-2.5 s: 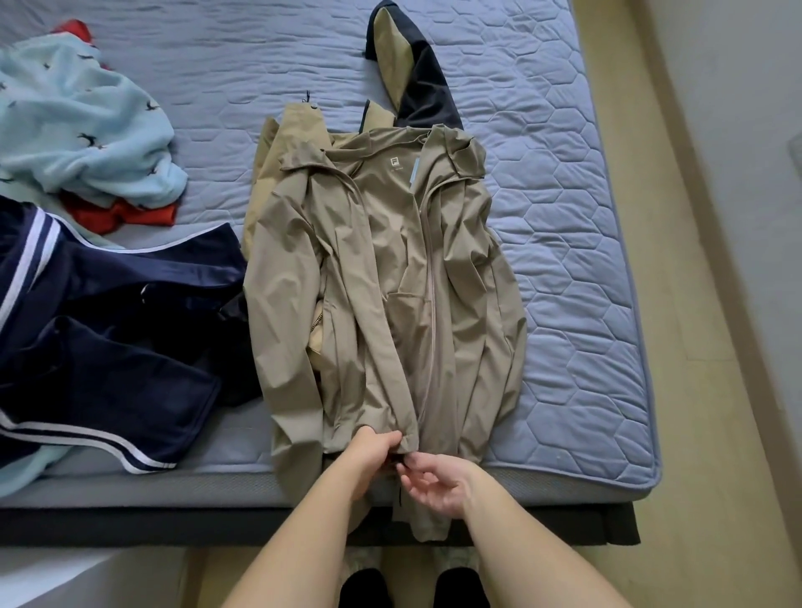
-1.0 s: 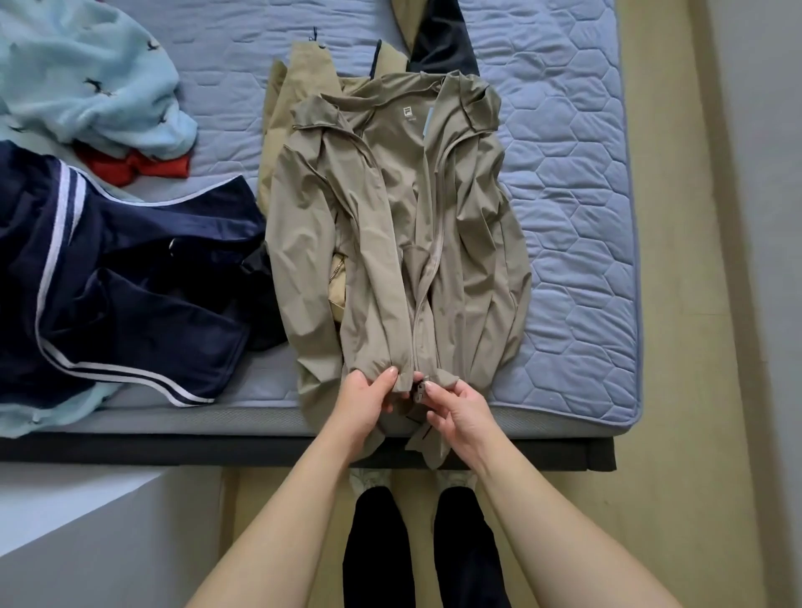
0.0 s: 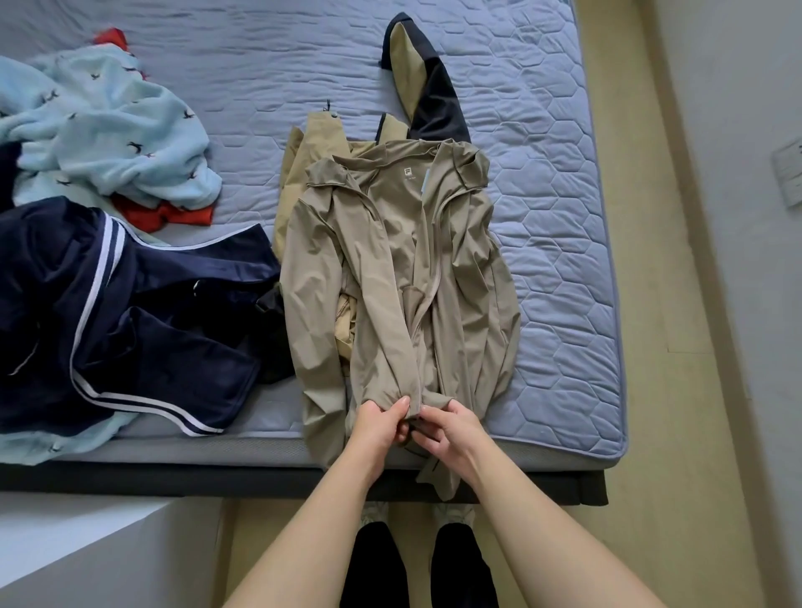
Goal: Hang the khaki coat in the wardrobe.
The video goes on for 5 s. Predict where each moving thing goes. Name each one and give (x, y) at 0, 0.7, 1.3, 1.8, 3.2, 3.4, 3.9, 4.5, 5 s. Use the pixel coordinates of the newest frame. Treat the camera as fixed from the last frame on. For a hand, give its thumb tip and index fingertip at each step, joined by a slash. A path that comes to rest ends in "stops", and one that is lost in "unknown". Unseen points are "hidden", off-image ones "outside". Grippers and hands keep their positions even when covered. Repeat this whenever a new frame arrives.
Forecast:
left hand: (406, 401)/(412, 407) (400, 394)/(409, 406) (404, 411)/(404, 413) (399, 388)/(396, 388) (408, 413)/(389, 430) (404, 409)/(383, 423) (367, 433)/(349, 441) (353, 387)/(350, 392) (388, 343)/(380, 349)
right hand: (414, 410)/(416, 400) (405, 433)/(403, 412) (414, 407)/(412, 413) (422, 416)/(425, 416) (408, 426)/(433, 442) (413, 426)/(425, 437) (439, 340)/(434, 343) (459, 288)/(453, 289) (461, 274)/(455, 278)

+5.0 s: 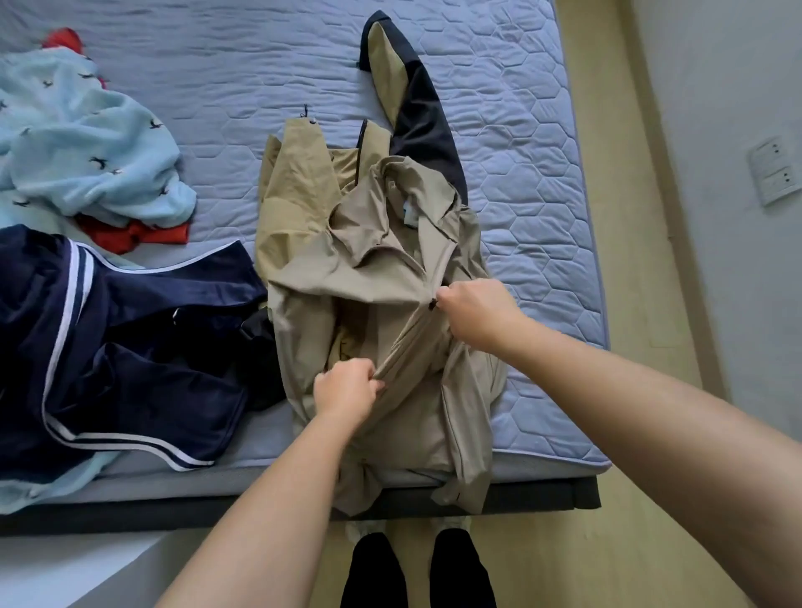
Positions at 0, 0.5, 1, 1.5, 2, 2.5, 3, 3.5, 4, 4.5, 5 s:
khaki zip-up coat: (391, 320) (395, 330) (412, 334) (398, 364) (382, 417) hidden hidden hidden hidden hidden hidden
left hand: (382, 373)/(374, 381) (378, 372)/(370, 376) (395, 326)/(395, 330) (376, 322)/(393, 322) (250, 311)/(276, 295) unknown
right hand: (455, 302)/(448, 306) (460, 306)/(452, 307) (443, 374)/(439, 368) (410, 308)/(414, 317) (492, 268)/(462, 262) unknown

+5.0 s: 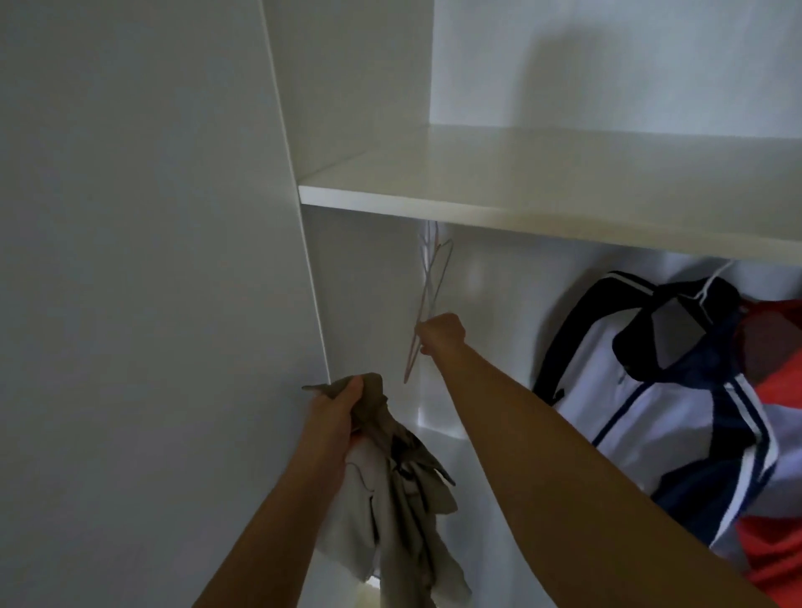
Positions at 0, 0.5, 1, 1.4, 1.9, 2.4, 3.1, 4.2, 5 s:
khaki zip-up coat: (391, 495) (373, 481) (424, 511) (505, 572) outside outside outside (619, 470) (619, 421)
pale pink wire hanger: (429, 301) (452, 308) (545, 331) (654, 353) (748, 578) outside outside (635, 346) (623, 306)
left hand: (360, 382)/(379, 395) (347, 378)/(366, 381) (402, 398)/(419, 406) (472, 429)/(492, 442) (584, 498)/(605, 520) (626, 546)/(660, 563) (655, 596)/outside (560, 311)/(552, 319) (558, 288)/(555, 290)
right hand: (417, 337)/(417, 340) (456, 308)/(449, 311) (556, 339)/(540, 336) (660, 339)/(644, 339) outside outside outside (648, 322)/(649, 346) (647, 299)/(645, 290)

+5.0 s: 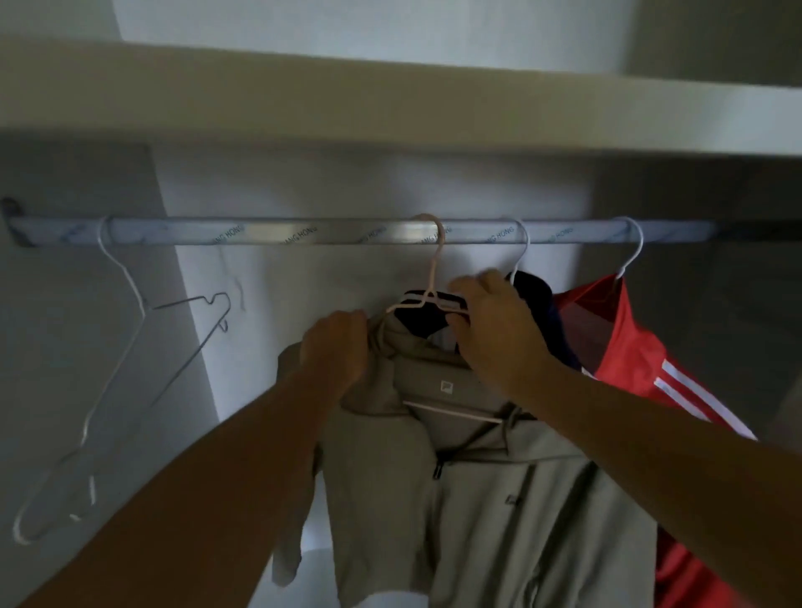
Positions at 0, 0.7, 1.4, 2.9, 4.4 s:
khaki zip-up coat: (470, 489) (475, 484) (474, 527) (485, 504) (425, 509)
pale pink wire hanger: (432, 326) (440, 326) (440, 326) (448, 317) (426, 323)
left hand: (355, 321)/(354, 325) (355, 352)/(352, 337) (421, 519)/(405, 532) (481, 348)/(468, 373) (426, 345)/(429, 372)
right hand: (455, 310)/(450, 300) (450, 500)/(452, 510) (455, 444)/(449, 459) (545, 483)/(549, 498) (543, 403)/(549, 421)

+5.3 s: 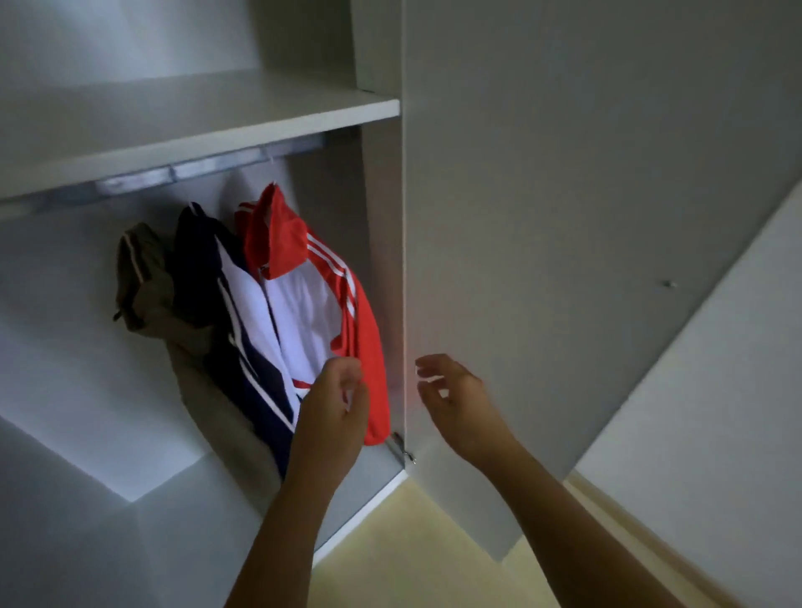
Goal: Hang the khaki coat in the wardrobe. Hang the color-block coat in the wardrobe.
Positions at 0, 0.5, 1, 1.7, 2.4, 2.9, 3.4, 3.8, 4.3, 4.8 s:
left hand: (361, 376)/(363, 364) outside unknown
right hand: (419, 380)/(410, 361) outside unknown

